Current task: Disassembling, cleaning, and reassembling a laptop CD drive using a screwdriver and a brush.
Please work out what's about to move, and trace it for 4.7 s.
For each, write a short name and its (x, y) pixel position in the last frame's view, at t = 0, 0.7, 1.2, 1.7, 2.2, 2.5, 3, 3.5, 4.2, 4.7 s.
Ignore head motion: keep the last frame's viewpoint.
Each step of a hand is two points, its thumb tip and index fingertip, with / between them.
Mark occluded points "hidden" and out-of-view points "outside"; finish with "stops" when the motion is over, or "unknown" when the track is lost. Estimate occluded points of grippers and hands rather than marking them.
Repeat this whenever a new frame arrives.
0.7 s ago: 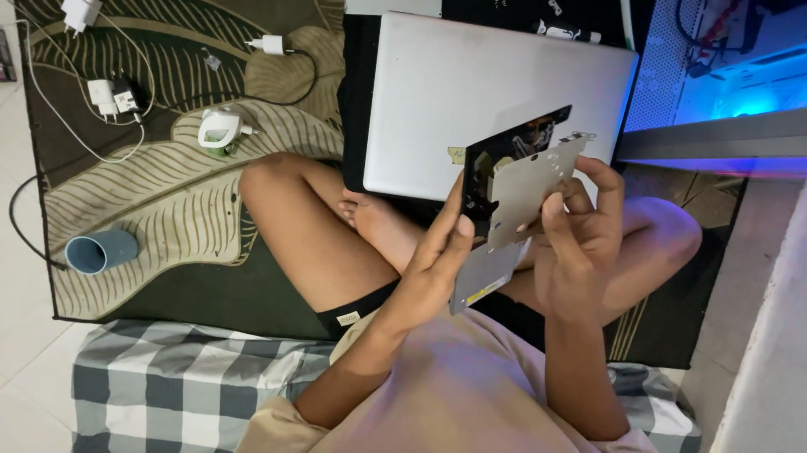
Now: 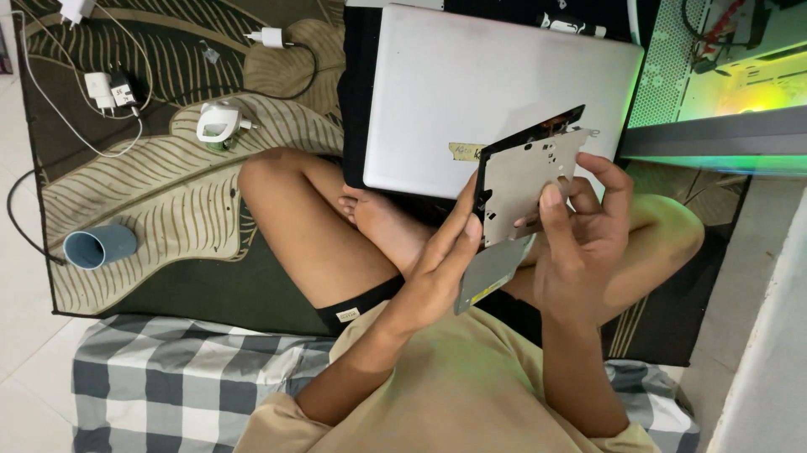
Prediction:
laptop CD drive: (494, 249) (500, 245) (498, 244) (510, 262) (510, 270) (507, 273) (504, 268) (491, 263) (478, 255) (484, 260)
perforated metal cover plate: (525, 189) (520, 184) (508, 190) (516, 234) (515, 240) (520, 240) (518, 229) (494, 216) (475, 201) (477, 204)
left hand: (474, 222)/(482, 166) (471, 214)/(478, 169) (468, 220)/(465, 167) (491, 260)/(500, 209) (494, 260)/(504, 218) (489, 260)/(503, 220) (477, 245)/(493, 213) (457, 224)/(470, 193) (434, 210)/(447, 184) (433, 209)/(446, 185)
right hand: (555, 192)/(586, 159) (540, 188)/(572, 164) (535, 195)/(571, 175) (526, 207)/(531, 196) (531, 215)/(531, 204) (512, 216)/(536, 212) (508, 208)/(543, 197) (558, 211)/(565, 180) (516, 224)/(512, 180) (515, 237)/(514, 185)

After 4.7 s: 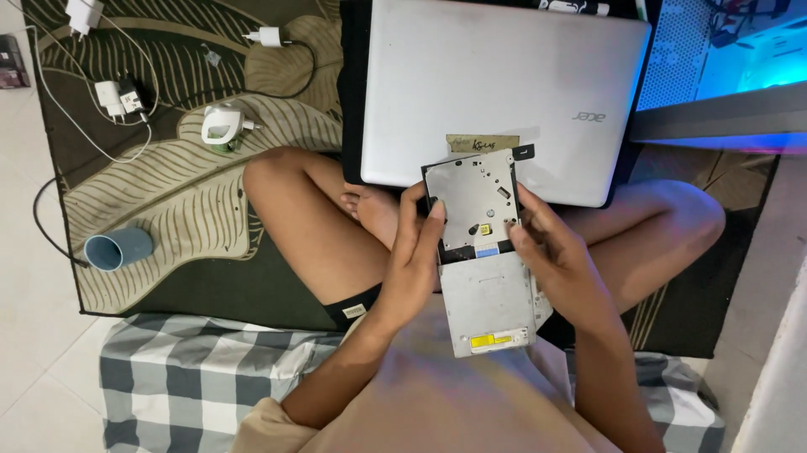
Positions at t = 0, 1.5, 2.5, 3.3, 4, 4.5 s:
laptop CD drive: (482, 257) (473, 278) (491, 302) (469, 263) (468, 254) (469, 255)
perforated metal cover plate: (473, 200) (471, 227) (482, 268) (447, 245) (484, 263) (500, 262)
left hand: (427, 207)/(440, 182) (411, 199)/(489, 160) (419, 273)/(500, 207) (387, 288)/(434, 201) (430, 316)/(469, 218) (434, 310)/(485, 210)
right hand: (513, 233)/(512, 179) (501, 262)/(553, 209) (539, 254)/(585, 226) (495, 264)/(487, 244) (503, 264)/(498, 253) (512, 265)/(511, 260)

